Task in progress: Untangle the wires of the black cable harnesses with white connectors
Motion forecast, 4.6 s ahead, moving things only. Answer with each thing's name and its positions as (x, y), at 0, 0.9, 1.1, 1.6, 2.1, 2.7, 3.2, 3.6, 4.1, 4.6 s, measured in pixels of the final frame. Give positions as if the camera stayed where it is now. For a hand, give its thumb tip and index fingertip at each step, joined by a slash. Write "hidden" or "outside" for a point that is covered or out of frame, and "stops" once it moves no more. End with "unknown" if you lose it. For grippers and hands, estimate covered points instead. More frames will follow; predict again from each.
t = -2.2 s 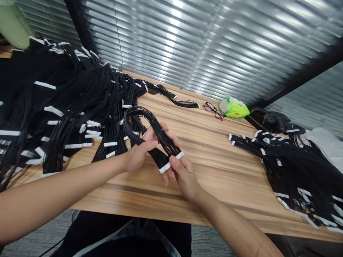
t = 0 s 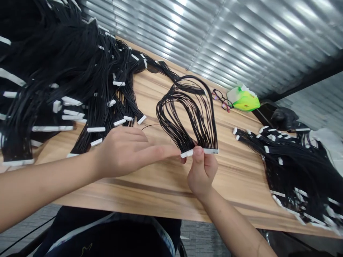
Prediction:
black cable harness with white connectors: (190, 118) (192, 114) (192, 114) (183, 119) (177, 116) (177, 122) (187, 117) (179, 123) (175, 123) (185, 117)
left hand: (161, 145)/(176, 146) (161, 158)/(160, 152) (166, 138)/(167, 134) (161, 124)/(146, 120) (166, 123)/(169, 126) (163, 130)/(166, 128) (168, 145)/(173, 146) (163, 145)/(169, 149) (167, 145)/(157, 148) (158, 127)/(159, 126)
right hand: (193, 146)/(183, 155) (197, 141)/(184, 154) (196, 142)/(184, 156) (190, 141)/(179, 155) (182, 149)/(169, 170) (192, 151)/(176, 168) (195, 142)/(181, 156) (185, 145)/(175, 161) (180, 143)/(172, 160) (197, 135)/(187, 148)

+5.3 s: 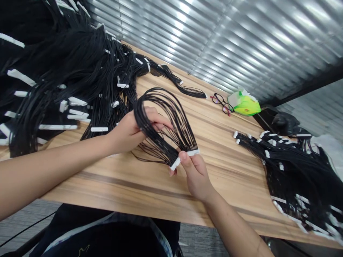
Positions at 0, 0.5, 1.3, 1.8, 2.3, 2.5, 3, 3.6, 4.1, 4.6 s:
black cable harness with white connectors: (169, 127) (157, 151) (185, 122) (187, 119) (182, 122) (176, 123) (188, 117) (183, 120) (168, 130) (165, 128)
left hand: (164, 125)/(170, 131) (166, 145)/(169, 148) (166, 131)/(170, 131) (169, 141)/(167, 142) (170, 146)/(170, 148) (173, 148)/(167, 148) (162, 132)/(157, 136) (163, 124)/(168, 127) (164, 119)/(167, 124) (166, 128)/(168, 130)
right hand: (178, 150)/(168, 174) (175, 161)/(165, 186) (200, 140)/(188, 154) (195, 144)/(179, 158) (185, 144)/(174, 158) (180, 145)/(172, 159) (199, 135)/(191, 148) (190, 145)/(177, 163) (182, 146)/(174, 167) (179, 146)/(172, 169)

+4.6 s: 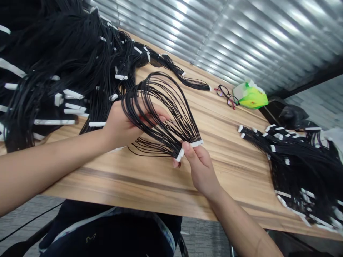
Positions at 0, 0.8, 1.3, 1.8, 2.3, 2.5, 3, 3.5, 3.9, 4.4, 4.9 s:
black cable harness with white connectors: (166, 121) (155, 145) (163, 139) (193, 111) (185, 112) (183, 113) (182, 114) (181, 113) (180, 115) (183, 113) (189, 114)
left hand: (168, 122)/(169, 124) (172, 137)/(172, 142) (172, 136)/(174, 139) (163, 122)/(159, 119) (170, 135)/(175, 140) (170, 136)/(177, 140) (168, 138)/(172, 142) (168, 139)/(171, 142) (173, 145)/(172, 145) (169, 141)/(145, 148) (160, 114)/(158, 116)
right hand: (182, 141)/(174, 164) (176, 153)/(169, 180) (189, 141)/(178, 161) (205, 133)/(194, 147) (192, 138)/(182, 151) (190, 137)/(181, 151) (187, 138)/(182, 156) (187, 139)/(185, 158) (186, 141)/(184, 159) (198, 127)/(190, 142) (198, 133)/(188, 145)

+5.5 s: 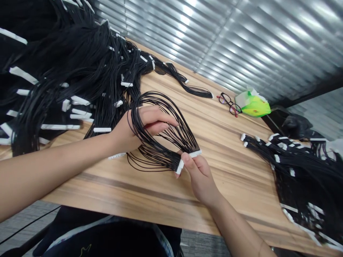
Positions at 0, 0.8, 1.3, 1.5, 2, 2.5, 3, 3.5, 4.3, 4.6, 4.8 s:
black cable harness with white connectors: (165, 139) (154, 165) (157, 161) (158, 160) (191, 123) (197, 121) (187, 122) (179, 124) (192, 121) (189, 122) (171, 132)
left hand: (169, 124)/(175, 127) (177, 152)/(175, 158) (173, 149)/(177, 151) (174, 149)/(178, 151) (169, 133)/(178, 127) (167, 135)/(167, 139) (175, 151)/(176, 149) (175, 151)/(171, 151) (167, 132)/(159, 137) (167, 123)/(169, 125) (167, 120)/(176, 121)
right hand: (180, 150)/(175, 176) (181, 167)/(175, 195) (178, 167)/(174, 181) (177, 168)/(172, 188) (207, 144)/(193, 152) (206, 143)/(194, 155) (191, 148)/(181, 161) (182, 150)/(178, 163) (205, 136)/(198, 147) (196, 143)/(185, 158) (185, 148)/(176, 168)

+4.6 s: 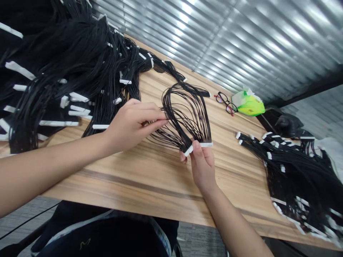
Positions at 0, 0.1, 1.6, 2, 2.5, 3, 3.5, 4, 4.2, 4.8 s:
black cable harness with white connectors: (186, 120) (170, 129) (195, 119) (188, 121) (182, 122) (179, 126) (182, 121) (178, 123) (179, 123) (188, 121)
left hand: (166, 121)/(168, 123) (166, 117)/(175, 119) (164, 123)/(166, 120) (172, 136)/(178, 136) (174, 147)/(171, 143) (173, 147)/(165, 145) (173, 144)/(164, 146) (168, 144)/(159, 144) (172, 153)/(150, 148) (163, 120)/(165, 119)
right hand: (193, 140)/(182, 154) (183, 144)/(174, 164) (207, 143)/(192, 150) (194, 146)/(184, 161) (187, 146)/(179, 163) (181, 145)/(174, 162) (190, 143)/(180, 157) (184, 143)/(179, 159) (191, 138)/(183, 153) (202, 141)/(188, 146)

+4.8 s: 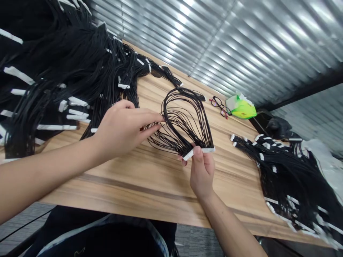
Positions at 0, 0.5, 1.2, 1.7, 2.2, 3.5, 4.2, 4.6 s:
black cable harness with white connectors: (185, 124) (161, 143) (145, 162) (147, 159) (187, 125) (184, 124) (178, 129) (170, 129)
left hand: (161, 123)/(163, 123) (168, 125)/(169, 124) (170, 151)/(171, 155) (171, 150)/(171, 151) unknown
right hand: (198, 143)/(185, 149) (176, 156)/(167, 178) (173, 162)/(164, 187) (173, 162)/(166, 184) (198, 149)/(185, 155) (190, 154)/(182, 166) (181, 152)/(175, 164) (176, 149)/(175, 165)

